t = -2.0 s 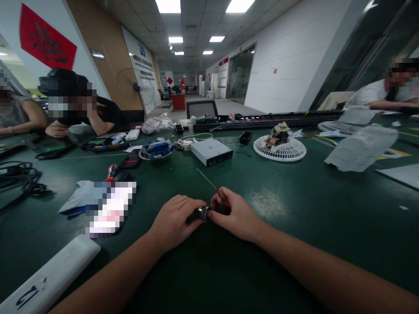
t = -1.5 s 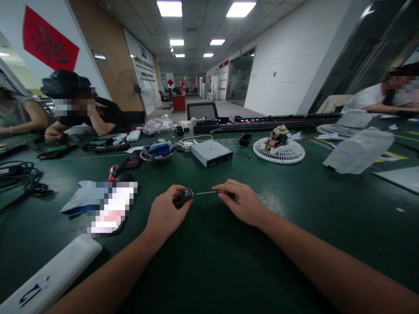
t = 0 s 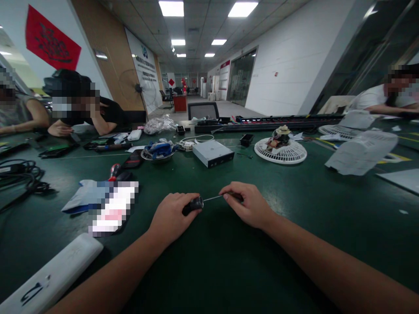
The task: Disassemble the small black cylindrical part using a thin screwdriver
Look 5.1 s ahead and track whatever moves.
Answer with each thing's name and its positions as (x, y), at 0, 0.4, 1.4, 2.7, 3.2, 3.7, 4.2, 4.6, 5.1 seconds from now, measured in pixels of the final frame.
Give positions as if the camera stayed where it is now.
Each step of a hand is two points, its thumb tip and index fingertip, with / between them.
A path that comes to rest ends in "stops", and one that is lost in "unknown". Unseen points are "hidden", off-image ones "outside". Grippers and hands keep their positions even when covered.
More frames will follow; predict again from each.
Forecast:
small black cylindrical part: (194, 205) (196, 203) (195, 203) (205, 219) (201, 212) (206, 220) (185, 194) (189, 199) (194, 202)
thin red-handled screwdriver: (224, 195) (224, 195) (221, 199) (213, 207) (223, 209) (217, 206) (218, 188) (220, 195) (222, 194)
left hand: (197, 209)/(199, 196) (198, 208)/(201, 195) (197, 207)/(200, 194) (205, 225)/(217, 210) (202, 217)/(206, 204) (205, 224)/(212, 214) (190, 199)/(186, 188) (192, 205)/(194, 194) (196, 208)/(197, 197)
right hand: (225, 197)/(219, 197) (227, 198)/(220, 198) (223, 197)/(218, 201) (217, 216)/(216, 214) (214, 212)/(228, 213) (212, 220)/(218, 214) (223, 190)/(216, 188) (222, 195)/(216, 195) (223, 192)/(218, 196)

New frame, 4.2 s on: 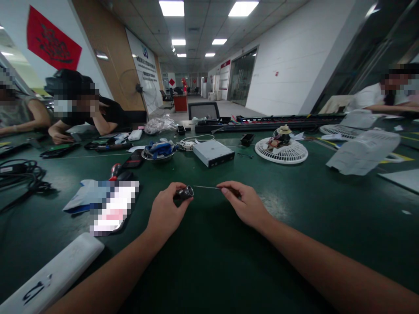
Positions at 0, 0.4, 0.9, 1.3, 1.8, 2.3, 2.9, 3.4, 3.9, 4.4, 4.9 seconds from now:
small black cylindrical part: (185, 194) (190, 199) (194, 202) (195, 203) (194, 204) (194, 203) (192, 201) (204, 213) (206, 220) (201, 204) (188, 197)
thin red-handled screwdriver: (218, 188) (220, 194) (222, 194) (222, 194) (220, 199) (221, 197) (219, 193) (221, 203) (216, 202) (219, 192) (221, 192)
left hand: (190, 198)/(186, 188) (193, 204)/(194, 194) (196, 208)/(197, 197) (197, 209)/(198, 197) (196, 208)/(199, 197) (196, 207)/(197, 196) (196, 206)/(197, 193) (204, 219)/(211, 206) (205, 220)/(213, 211) (201, 209)/(203, 198) (191, 201)/(189, 192)
right hand: (223, 190)/(216, 187) (222, 194)/(216, 195) (223, 191)/(218, 195) (223, 192)/(219, 196) (221, 193)/(218, 200) (223, 192)/(221, 199) (214, 208)/(221, 206) (213, 211)/(218, 209) (211, 218)/(221, 214) (222, 193)/(219, 205) (225, 193)/(218, 191)

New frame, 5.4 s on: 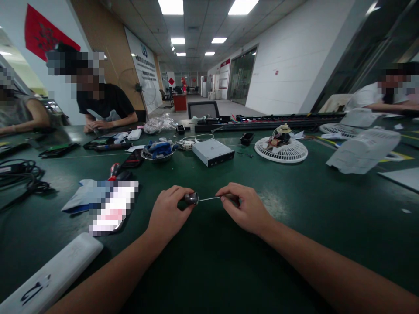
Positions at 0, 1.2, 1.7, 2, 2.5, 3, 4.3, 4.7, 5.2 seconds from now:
small black cylindrical part: (191, 199) (185, 195) (193, 203) (199, 206) (202, 212) (203, 214) (189, 192) (191, 197) (193, 200)
thin red-handled screwdriver: (221, 197) (228, 181) (218, 199) (219, 195) (221, 204) (222, 205) (219, 187) (220, 192) (221, 195)
left hand: (191, 202)/(194, 195) (189, 199)/(189, 188) (195, 208)/(196, 196) (201, 213)/(202, 201) (205, 219)/(208, 206) (204, 221)/(209, 208) (191, 198)/(190, 185) (190, 202)/(194, 189) (191, 204)/(198, 194)
right hand: (222, 198)/(216, 197) (224, 185)/(226, 193) (220, 201)/(216, 202) (218, 205)/(216, 199) (212, 212)/(220, 212) (212, 211)/(217, 211) (222, 188)/(216, 187) (222, 191)/(218, 193) (220, 193)/(218, 197)

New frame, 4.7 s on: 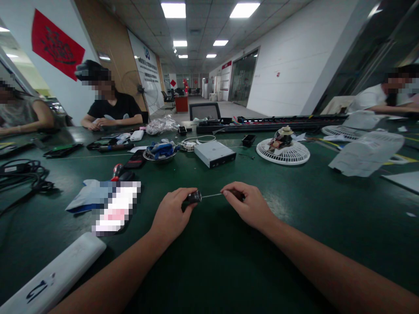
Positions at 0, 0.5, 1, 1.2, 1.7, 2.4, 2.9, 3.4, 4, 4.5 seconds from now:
small black cylindrical part: (193, 198) (195, 202) (196, 202) (196, 201) (196, 202) (195, 202) (196, 202) (185, 189) (203, 205) (204, 209)
thin red-handled screwdriver: (223, 194) (223, 197) (224, 197) (224, 194) (224, 195) (224, 195) (224, 198) (220, 191) (228, 187) (234, 188)
small round metal insert: (215, 194) (215, 194) (215, 194) (215, 194) (215, 194) (215, 194) (215, 194) (212, 209) (218, 202) (214, 205)
left hand: (193, 203)/(197, 190) (193, 205)/(200, 195) (195, 206)/(200, 194) (196, 207)/(200, 193) (196, 207)/(200, 193) (196, 206)/(201, 193) (196, 206)/(201, 193) (188, 194)/(184, 183) (201, 211)/(205, 200) (204, 215)/(209, 204)
right hand: (224, 193)/(220, 194) (223, 195)/(220, 198) (223, 194)/(221, 198) (224, 192)/(221, 195) (224, 191)/(220, 194) (225, 191)/(221, 194) (223, 194)/(219, 197) (214, 209)/(217, 199) (223, 196)/(218, 199) (216, 205)/(233, 204)

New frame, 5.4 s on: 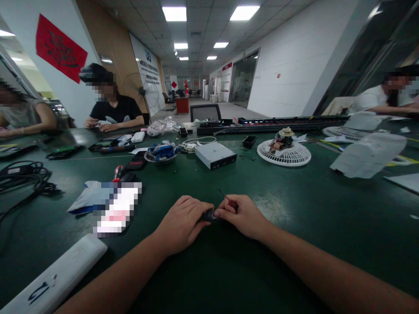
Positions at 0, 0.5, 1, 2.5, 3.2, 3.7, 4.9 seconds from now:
small black cylindrical part: (209, 215) (207, 210) (209, 219) (207, 216) (201, 206) (190, 199) (194, 205)
thin red-handled screwdriver: (228, 201) (229, 193) (226, 208) (227, 206) (222, 191) (219, 195) (223, 201)
left hand: (208, 222)/(214, 210) (203, 215)/(209, 207) (209, 223)/(215, 214) (206, 220)/(212, 211) (201, 211)/(204, 200) (191, 204)/(193, 194) (194, 208)/(199, 199)
right hand: (213, 213)/(233, 213) (218, 208)/(234, 208) (219, 215)/(231, 217) (218, 211)/(234, 214) (221, 198)/(220, 206) (222, 196)/(215, 194) (223, 196)/(220, 201)

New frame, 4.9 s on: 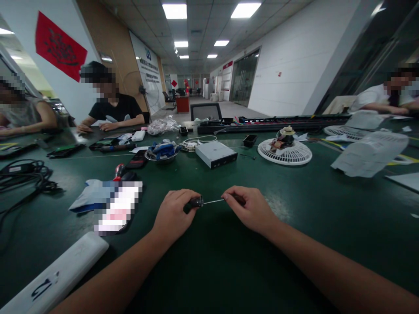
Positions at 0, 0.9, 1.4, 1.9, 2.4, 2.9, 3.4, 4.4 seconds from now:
small black cylindrical part: (194, 203) (196, 205) (194, 200) (199, 201) (201, 205) (203, 208) (206, 214) (212, 223)
thin red-handled screwdriver: (224, 200) (224, 200) (226, 198) (215, 205) (219, 199) (220, 203) (225, 206) (221, 207)
small round metal insert: hidden hidden (208, 209) (210, 215) (215, 212) (216, 213) hidden hidden
left hand: (194, 206)/(199, 198) (198, 208)/(203, 197) (194, 203)/(199, 193) (199, 207)/(203, 195) (201, 212)/(206, 203) (201, 213)/(207, 204) (207, 220)/(214, 209) (207, 225)/(217, 222)
right hand: (223, 195)/(221, 199) (223, 195)/(221, 200) (226, 192)/(231, 207) (214, 219)/(214, 213) (216, 216)/(214, 207) (218, 213)/(219, 212) (217, 211)/(228, 213) (215, 221)/(215, 214)

